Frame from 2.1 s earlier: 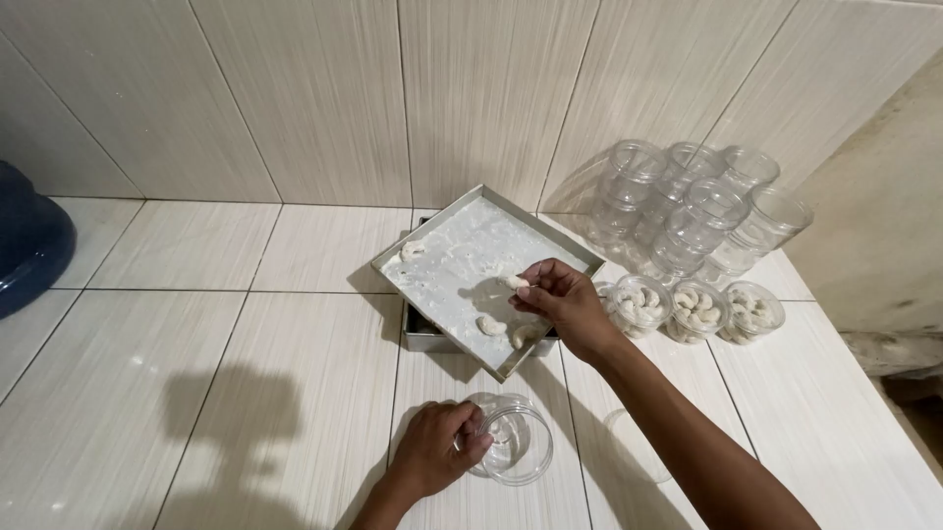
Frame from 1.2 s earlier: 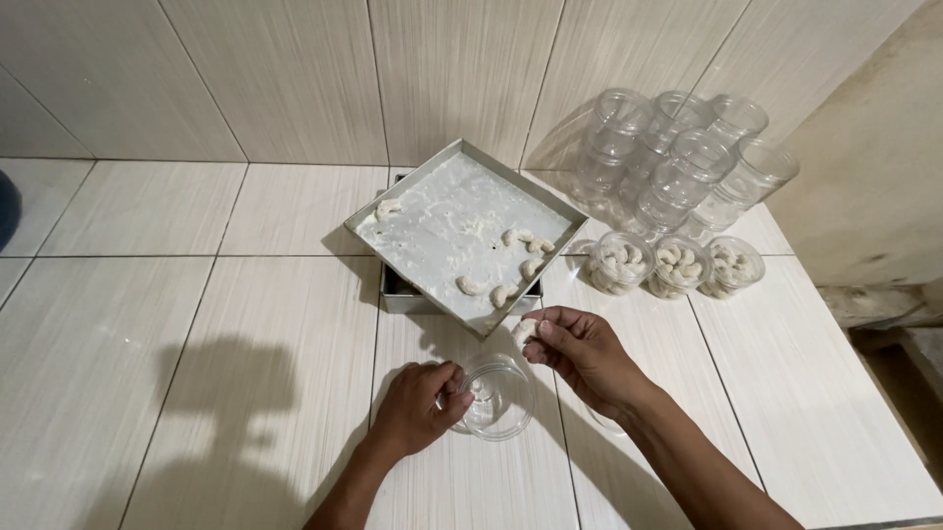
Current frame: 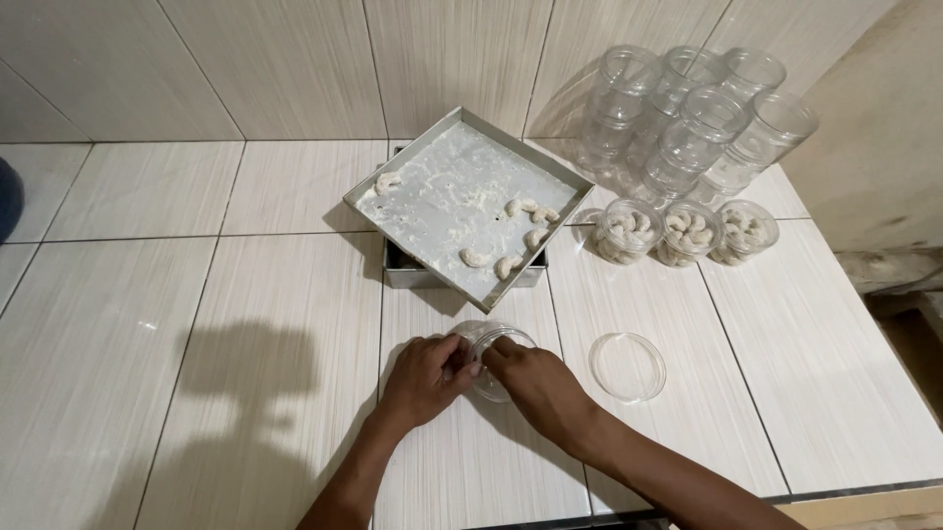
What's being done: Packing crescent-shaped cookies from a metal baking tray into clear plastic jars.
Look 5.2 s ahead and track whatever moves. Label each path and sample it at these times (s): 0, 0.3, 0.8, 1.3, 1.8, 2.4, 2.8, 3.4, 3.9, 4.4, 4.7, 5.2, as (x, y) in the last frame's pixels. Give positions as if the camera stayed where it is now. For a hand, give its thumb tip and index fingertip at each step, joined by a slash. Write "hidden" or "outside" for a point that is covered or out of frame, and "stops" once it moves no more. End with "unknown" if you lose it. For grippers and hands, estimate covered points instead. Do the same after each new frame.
white crescent cookie: (507, 265) (507, 265) (507, 265) (507, 265) (507, 265) (507, 265) (507, 265) (500, 266) (491, 231) (490, 204) (499, 192) (523, 209)
right hand: (512, 377)/(497, 374) (509, 377)/(485, 368) (526, 372)/(505, 371) (524, 388)/(516, 391) (569, 262)/(585, 276) (491, 216)/(529, 230) (520, 224)/(483, 214) (513, 267)/(501, 269) (496, 244)/(473, 189) (493, 213)/(480, 201) (492, 206)/(496, 192) (520, 222)/(516, 216)

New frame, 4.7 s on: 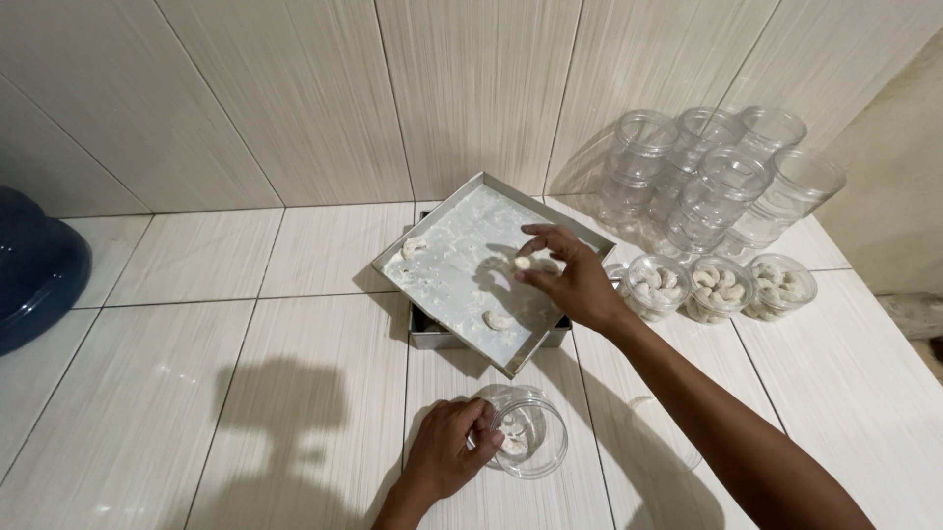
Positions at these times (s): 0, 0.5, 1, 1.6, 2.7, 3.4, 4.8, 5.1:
white crescent cookie: (523, 262) (547, 281) hidden hidden hidden hidden hidden hidden
right hand: (516, 274)/(520, 260) (545, 293)/(540, 285) (554, 408)/(549, 426) (537, 444)/(530, 453) (550, 446)/(549, 463) (558, 446)/(554, 461) (554, 451)/(545, 455) (550, 448)/(540, 466)

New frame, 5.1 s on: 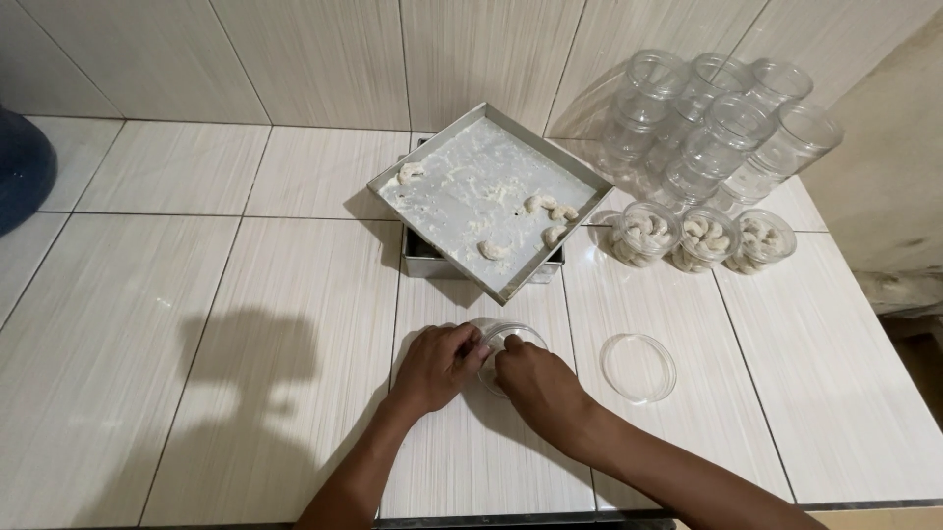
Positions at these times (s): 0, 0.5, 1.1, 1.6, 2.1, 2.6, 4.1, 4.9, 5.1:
left hand: (486, 346)/(467, 360) (486, 345)/(473, 355) (485, 341)/(476, 355) (481, 340)/(476, 350) (484, 347)/(467, 358) (484, 347)/(465, 358) (482, 354)/(469, 357) (501, 349)/(482, 344) (492, 351)/(479, 343)
right hand: (532, 377)/(522, 392) (526, 376)/(515, 389) (524, 371)/(512, 382) (518, 369)/(503, 378) (526, 354)/(496, 358) (539, 373)/(493, 365) (521, 353)/(509, 318) (534, 326)/(537, 338) (555, 290)/(542, 277)

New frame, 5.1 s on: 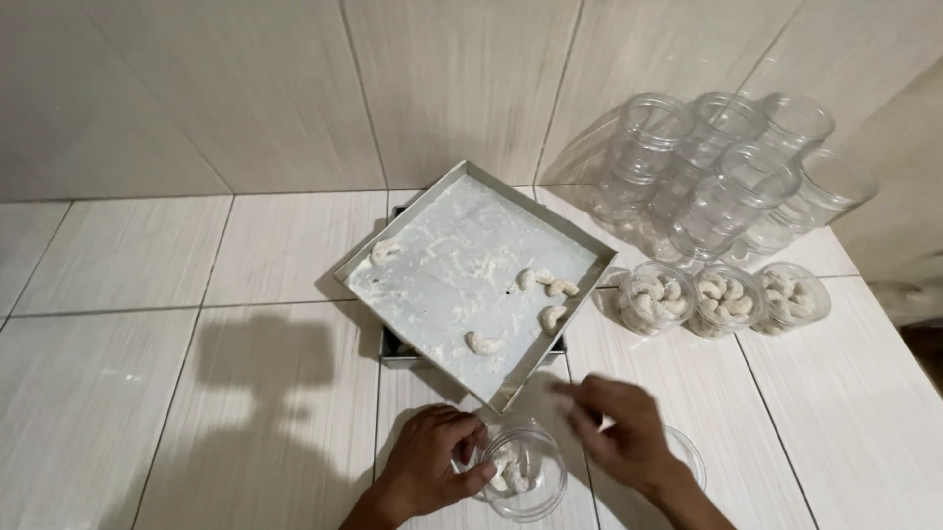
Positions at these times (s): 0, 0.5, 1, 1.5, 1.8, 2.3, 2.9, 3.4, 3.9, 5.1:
white crescent cookie: (383, 252) (383, 252) (388, 264) (498, 253) (510, 260) (516, 267) (516, 473) hidden hidden hidden
right hand: (563, 406)/(547, 387) (414, 261)/(397, 252) (404, 264)/(390, 258) (509, 258)/(497, 219) (516, 268)/(507, 247) (521, 275)/(518, 247) (531, 483)/(527, 475) (519, 453)/(513, 469) (537, 473)/(523, 471) (544, 469)/(508, 455)

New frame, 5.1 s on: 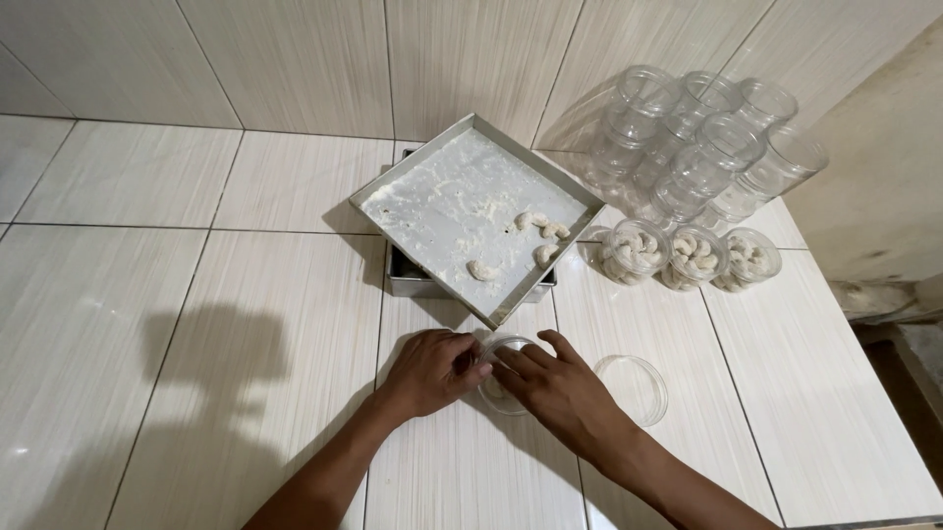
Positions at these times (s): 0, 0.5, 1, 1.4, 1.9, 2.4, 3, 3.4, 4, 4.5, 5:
right hand: (532, 383)/(500, 369) (523, 382)/(496, 374) (530, 380)/(503, 371) (517, 378)/(501, 388) (541, 374)/(504, 373) (520, 381)/(502, 391) (530, 371)/(527, 383) (552, 367)/(523, 368) (494, 278)/(494, 262) (488, 289)/(490, 270) (522, 241)/(510, 232)

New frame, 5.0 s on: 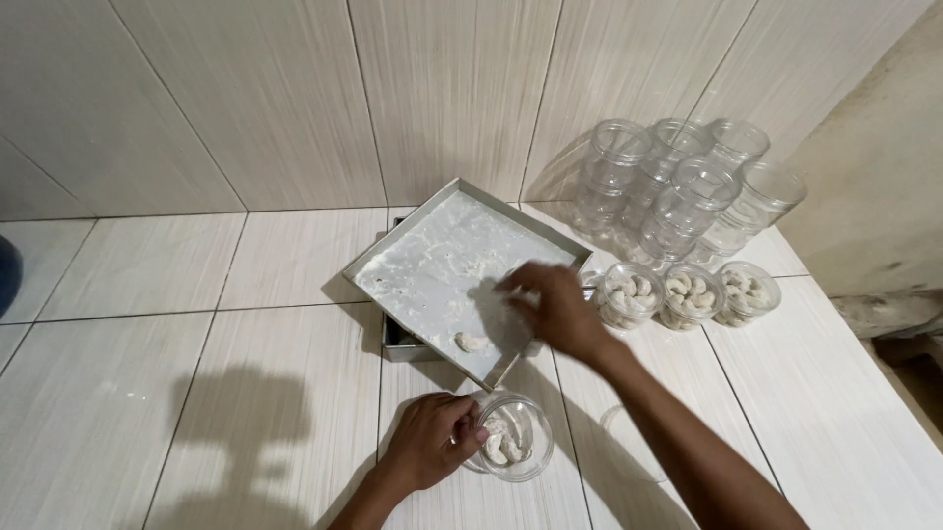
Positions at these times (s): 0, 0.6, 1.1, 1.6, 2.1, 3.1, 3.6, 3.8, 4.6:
white crescent cookie: (518, 277) (518, 278) (525, 240) (495, 288) (499, 283) (543, 422) (517, 434) hidden hidden
right hand: (510, 300)/(497, 293) (527, 278)/(524, 272) (528, 249)/(528, 216) (506, 291)/(492, 251) (505, 288)/(494, 265) (547, 434)/(553, 416) (528, 441)/(535, 434) (511, 422)/(511, 428) (511, 434)/(513, 444)

